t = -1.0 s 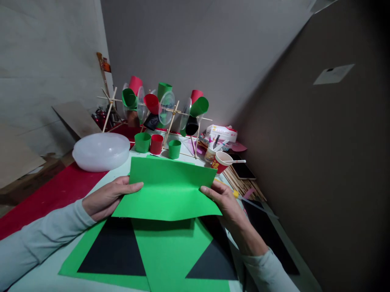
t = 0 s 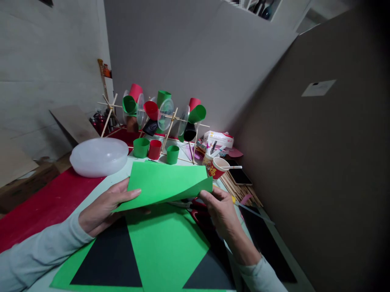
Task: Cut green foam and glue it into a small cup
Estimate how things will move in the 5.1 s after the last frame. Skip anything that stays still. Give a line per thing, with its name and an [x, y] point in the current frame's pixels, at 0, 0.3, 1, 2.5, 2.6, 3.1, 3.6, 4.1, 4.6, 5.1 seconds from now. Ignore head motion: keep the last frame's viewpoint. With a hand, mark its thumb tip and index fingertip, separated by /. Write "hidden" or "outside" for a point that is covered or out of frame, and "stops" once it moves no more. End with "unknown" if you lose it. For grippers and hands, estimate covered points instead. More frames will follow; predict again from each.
green foam sheet: [166, 183] [170, 183] [167, 183] [153, 210] [151, 211] [153, 209] [158, 213] [162, 220] [153, 217] [146, 216]
left hand: [146, 188]/[148, 174] [144, 187]/[145, 164] [139, 191]/[140, 188] [131, 197]/[126, 184] [131, 199]/[128, 182] [141, 241]/[166, 233] [147, 282]/[168, 243] [134, 264]/[160, 230] [104, 239]/[127, 208] [101, 209]/[103, 209]
right hand: [200, 191]/[196, 188] [206, 185]/[203, 184] [203, 193]/[197, 186] [181, 225]/[173, 212] [181, 225]/[173, 216] [181, 225]/[173, 218] [143, 283]/[156, 225] outside/[172, 230] [168, 276]/[172, 229] [192, 237]/[178, 230]

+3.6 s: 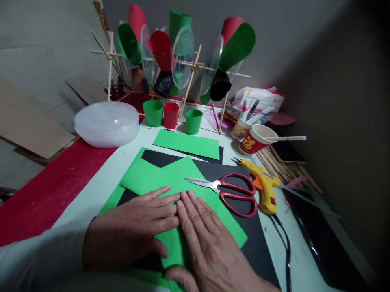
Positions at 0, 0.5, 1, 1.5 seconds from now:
green foam sheet: [178, 191] [183, 201] [172, 197] [161, 201]
left hand: [169, 264]/[191, 227] [153, 244]/[181, 212] [120, 214]/[140, 184] [98, 192]/[108, 188]
right hand: [164, 272]/[176, 207] [184, 291]/[196, 213] [192, 260]/[195, 212] [226, 234]/[205, 219]

